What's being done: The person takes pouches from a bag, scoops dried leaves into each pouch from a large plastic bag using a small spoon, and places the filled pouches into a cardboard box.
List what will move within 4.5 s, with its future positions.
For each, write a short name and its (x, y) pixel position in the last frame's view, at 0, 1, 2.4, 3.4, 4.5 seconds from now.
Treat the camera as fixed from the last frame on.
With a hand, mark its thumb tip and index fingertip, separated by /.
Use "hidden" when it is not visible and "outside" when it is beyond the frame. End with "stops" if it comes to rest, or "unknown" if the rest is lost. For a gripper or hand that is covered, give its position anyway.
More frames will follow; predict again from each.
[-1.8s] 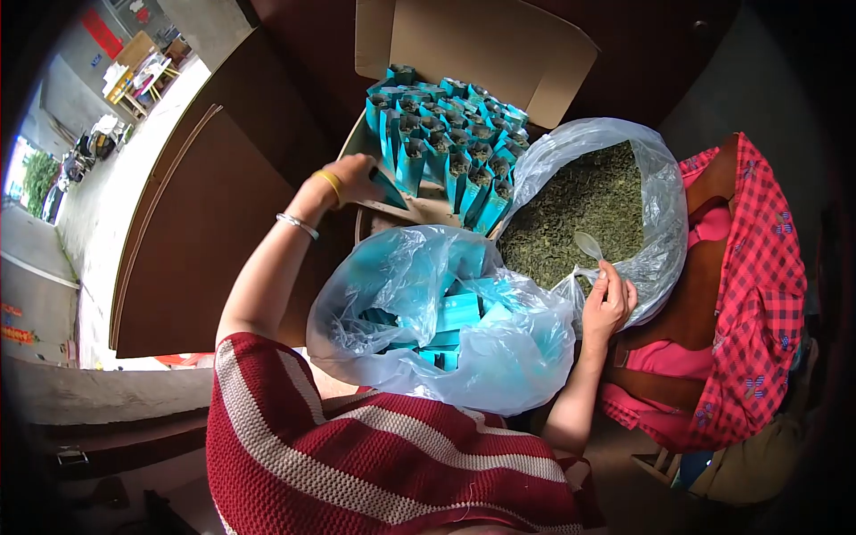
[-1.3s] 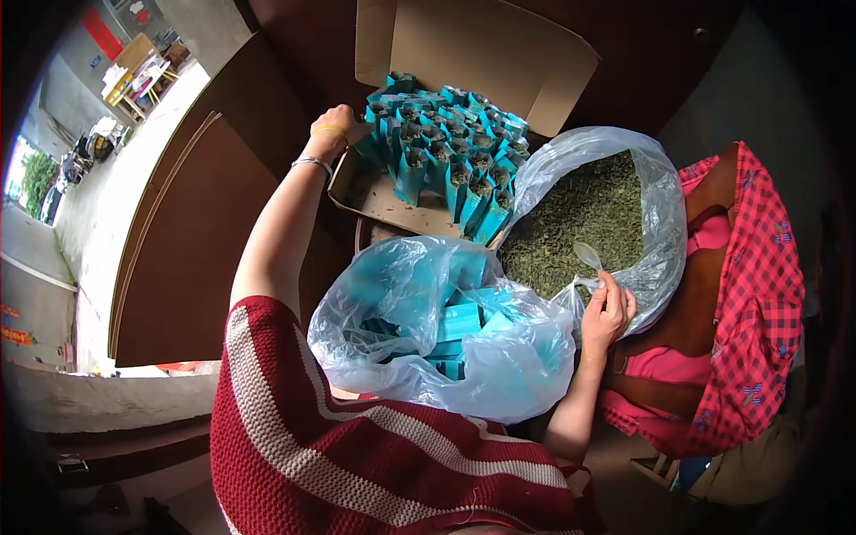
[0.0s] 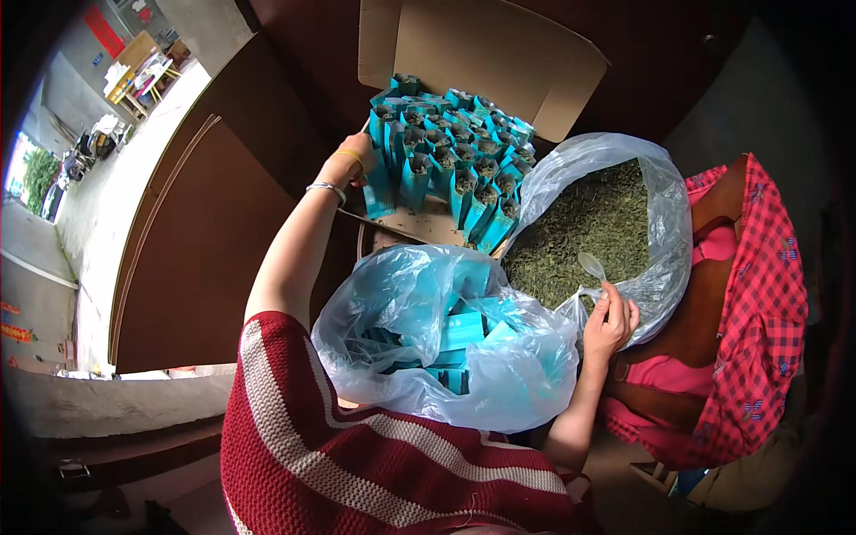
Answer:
small clear plastic spoon: (595, 270) (595, 269) (587, 250) (605, 242) (616, 231)
teal foil pouch: (376, 181) (372, 143) stops
teal foil pouch: hidden (472, 324) (571, 240) hidden (581, 236)
left hand: (367, 155)/(369, 160) (455, 339)/(471, 319) (584, 262)/(565, 221) unknown
right hand: (607, 293)/(608, 283) (606, 293)/(606, 282) (600, 259)/(599, 252) (619, 259)/(617, 249) (624, 242)/(624, 235)

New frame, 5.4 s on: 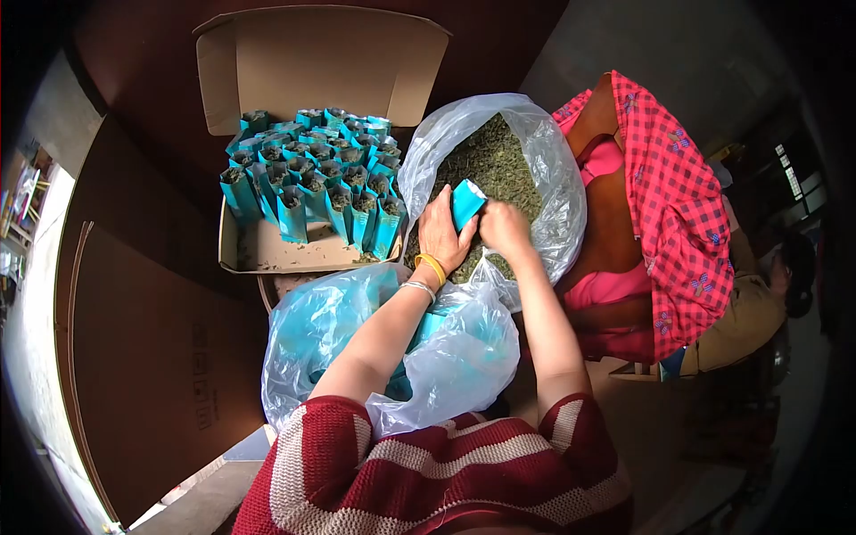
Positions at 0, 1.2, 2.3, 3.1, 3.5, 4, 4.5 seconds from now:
small clear plastic spoon: hidden (498, 179) hidden hidden (488, 183) (486, 206) (492, 193)
right hand: (492, 206)/(491, 203) (522, 187)/(514, 179) (493, 212)/(492, 207) (485, 212)/(482, 208) (516, 190)/(508, 182) (488, 209)/(485, 205) (511, 192)/(509, 185)

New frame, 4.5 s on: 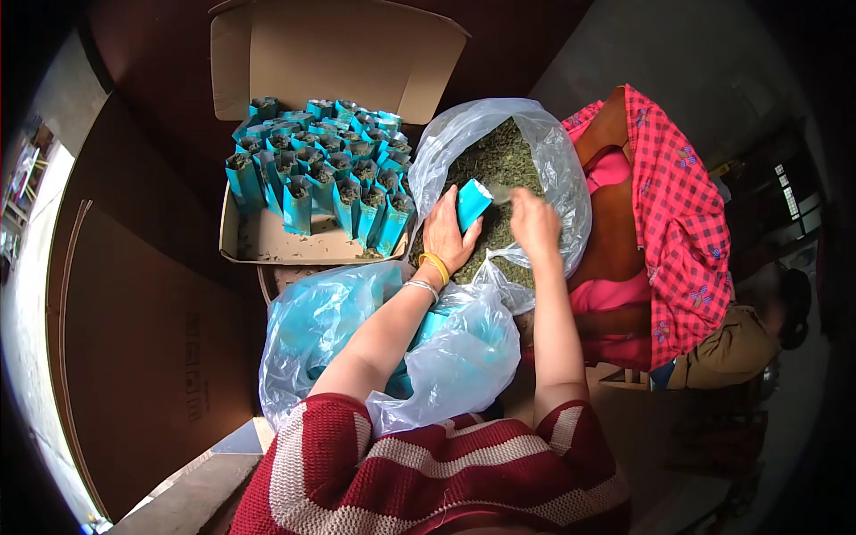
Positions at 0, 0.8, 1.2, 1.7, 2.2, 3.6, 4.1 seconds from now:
small clear plastic spoon: (502, 195) (507, 193) (498, 199) (492, 209) (506, 180) (489, 216) (515, 183)
right hand: (520, 196)/(518, 189) (517, 200)/(516, 191) (511, 202)/(507, 198) (511, 207)/(509, 205) (531, 189)/(523, 186) (504, 222)/(501, 219) (535, 199)/(528, 188)

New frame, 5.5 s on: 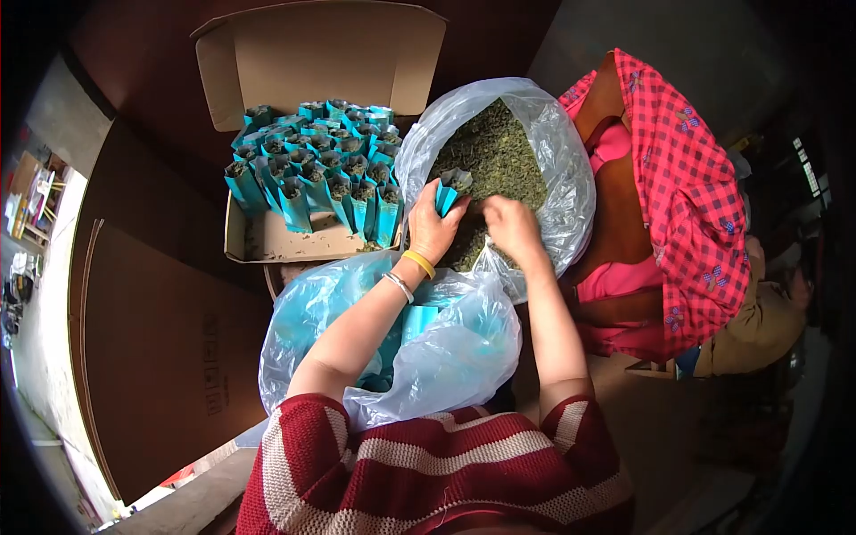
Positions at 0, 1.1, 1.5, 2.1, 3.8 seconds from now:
teal foil pouch: (451, 193) (453, 196) (388, 176) (270, 215) hidden
left hand: (464, 202)/(440, 182) (473, 202)/(453, 179) (421, 188)/(406, 161) (270, 217)/(252, 195) unknown
right hand: (487, 213)/(483, 207) (507, 207)/(502, 199) (464, 207)/(458, 194) (276, 240)/(278, 231) unknown

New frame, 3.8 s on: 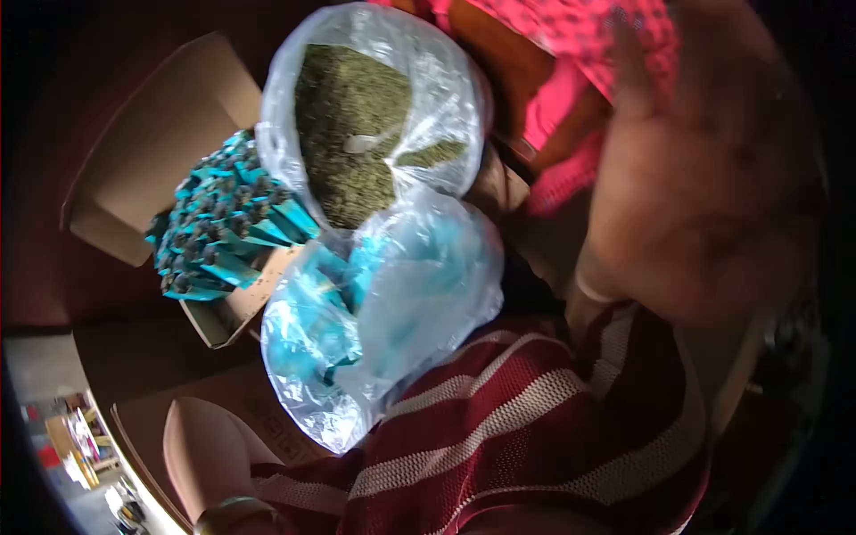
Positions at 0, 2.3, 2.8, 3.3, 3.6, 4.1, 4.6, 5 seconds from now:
small clear plastic spoon: (366, 142) (366, 142) (366, 142) (366, 145) (363, 146) (358, 148) (341, 142) (356, 151)
teal foil pouch: hidden hidden hidden hidden (367, 300) (375, 280) (342, 188) (363, 176)

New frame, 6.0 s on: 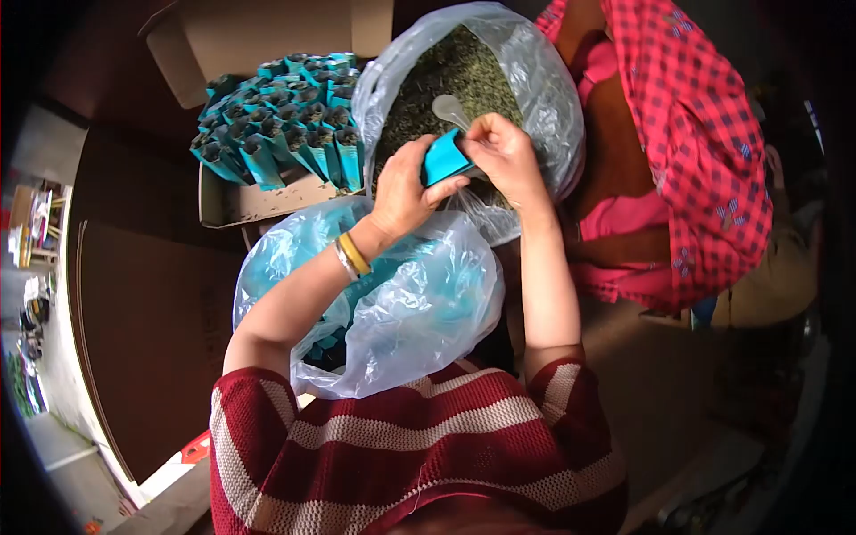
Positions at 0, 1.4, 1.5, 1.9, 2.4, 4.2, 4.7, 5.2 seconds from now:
small clear plastic spoon: (452, 114) (447, 94) (448, 106) (452, 123) (443, 104) (444, 104) (452, 110) (454, 92)
teal foil pouch: (445, 159) (425, 127) (424, 128) (424, 128) (426, 128) hidden hidden hidden
left hand: (464, 189)/(431, 135) (441, 138)/(410, 124) stops
right hand: (460, 150)/(465, 141) (474, 100)/(469, 95) (474, 106)/(471, 100) (458, 119)/(459, 119) (470, 108)/(470, 104) (471, 108)/(467, 102) (460, 107)/(459, 106) (475, 105)/(474, 101)

